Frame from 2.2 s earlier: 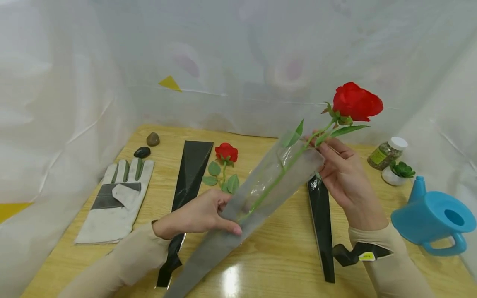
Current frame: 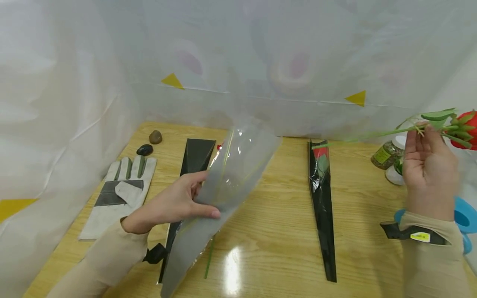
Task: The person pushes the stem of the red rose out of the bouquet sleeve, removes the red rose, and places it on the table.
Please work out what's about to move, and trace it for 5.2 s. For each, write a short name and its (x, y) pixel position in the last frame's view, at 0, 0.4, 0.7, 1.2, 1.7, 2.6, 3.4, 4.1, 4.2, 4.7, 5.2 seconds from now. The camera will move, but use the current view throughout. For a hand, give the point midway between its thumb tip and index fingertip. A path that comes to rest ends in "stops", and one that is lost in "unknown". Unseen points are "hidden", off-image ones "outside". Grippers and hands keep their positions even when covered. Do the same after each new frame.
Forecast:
long-stemmed red rose: hidden hidden (326, 158) (293, 176) (283, 183) (280, 189) stops
translucent grey bouquet sleeve: (218, 192) (223, 196) (242, 192) (252, 199) (253, 206) (257, 202) stops
left hand: (226, 195) (235, 164) (250, 154) (259, 157) (252, 168) (262, 173) (291, 179) (309, 217) (311, 219) (319, 224) (324, 226)

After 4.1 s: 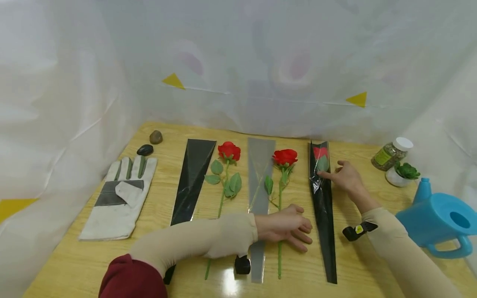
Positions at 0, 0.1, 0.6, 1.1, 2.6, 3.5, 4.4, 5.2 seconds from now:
black bouquet sleeve: (323, 207) (323, 207) (326, 207) (331, 208) (360, 162) (355, 161) (348, 167) (355, 165)
leafy red rose: (322, 168) (322, 168) (323, 169) (328, 169) (389, 155) (377, 153) (376, 149) (390, 145)
left hand: (310, 218) (312, 220) (319, 225) (325, 227) (301, 207) (295, 208) (294, 204) (297, 208)
right hand: (331, 165) (330, 167) (325, 173) (326, 174) (361, 153) (340, 163) (318, 175) (341, 159)

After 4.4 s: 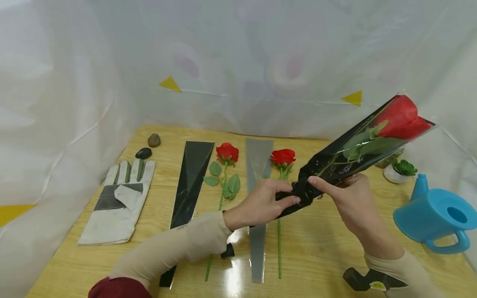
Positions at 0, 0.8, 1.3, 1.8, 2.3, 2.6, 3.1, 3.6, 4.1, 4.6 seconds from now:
black bouquet sleeve: (339, 164) (343, 163) (336, 163) (329, 165) (332, 165) (330, 164) (325, 170) (317, 169) (318, 168) (321, 173)
leafy red rose: (362, 145) (371, 143) (368, 142) (353, 142) (360, 148) (359, 147) (357, 143) (349, 135) (354, 131) (361, 136)
left hand: (292, 203) (296, 207) (288, 206) (304, 198) (305, 197) (307, 197) (305, 199) (305, 192) (307, 188) (305, 199)
right hand: (316, 174) (338, 157) (338, 155) (321, 164) (344, 149) (343, 151) (335, 156) (319, 165) (315, 173) (330, 162)

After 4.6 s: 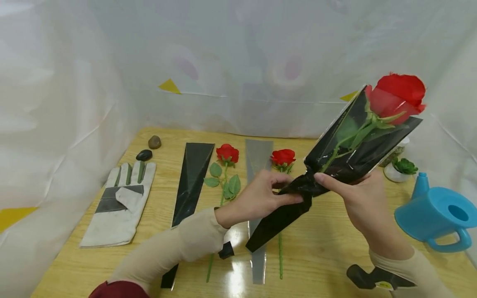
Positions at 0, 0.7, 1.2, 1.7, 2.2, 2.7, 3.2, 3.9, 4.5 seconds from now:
black bouquet sleeve: (320, 172) (317, 176) (317, 181) (315, 183) (313, 190) (312, 191) (314, 193) (312, 200) (309, 202)
leafy red rose: (360, 135) (354, 134) (358, 150) (359, 152) (363, 149) (361, 146) (383, 145) (374, 145) (362, 142)
left hand: (305, 198) (307, 191) (303, 204) (299, 208) (294, 204) (308, 198) (299, 210) (309, 204) (309, 202)
right hand: (329, 161) (327, 157) (355, 147) (350, 150) (337, 162) (326, 174) (351, 160) (345, 161) (332, 167)

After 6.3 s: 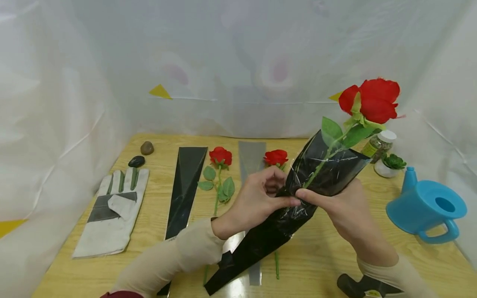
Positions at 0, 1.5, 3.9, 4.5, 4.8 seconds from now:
black bouquet sleeve: (292, 211) (293, 217) (293, 202) (311, 210) (313, 213)
leafy red rose: (339, 143) (354, 155) (428, 134) (346, 172) (339, 187)
left hand: (298, 195) (280, 214) (294, 142) (301, 173) (300, 178)
right hand: (309, 173) (362, 147) (441, 124) (353, 166) (343, 182)

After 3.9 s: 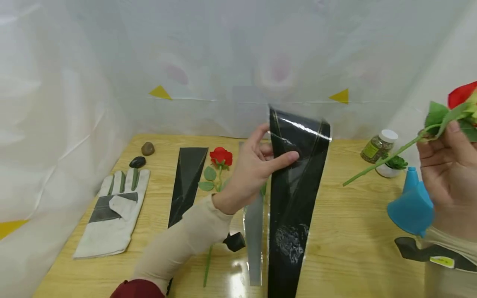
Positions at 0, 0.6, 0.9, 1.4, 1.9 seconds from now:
black bouquet sleeve: (293, 203) (311, 211) (313, 213) (313, 216) hidden
leafy red rose: (429, 134) (347, 172) (339, 187) (337, 194) hidden
left hand: (293, 142) (302, 173) (301, 178) (303, 178) unknown
right hand: (442, 124) (354, 166) (343, 183) (340, 190) unknown

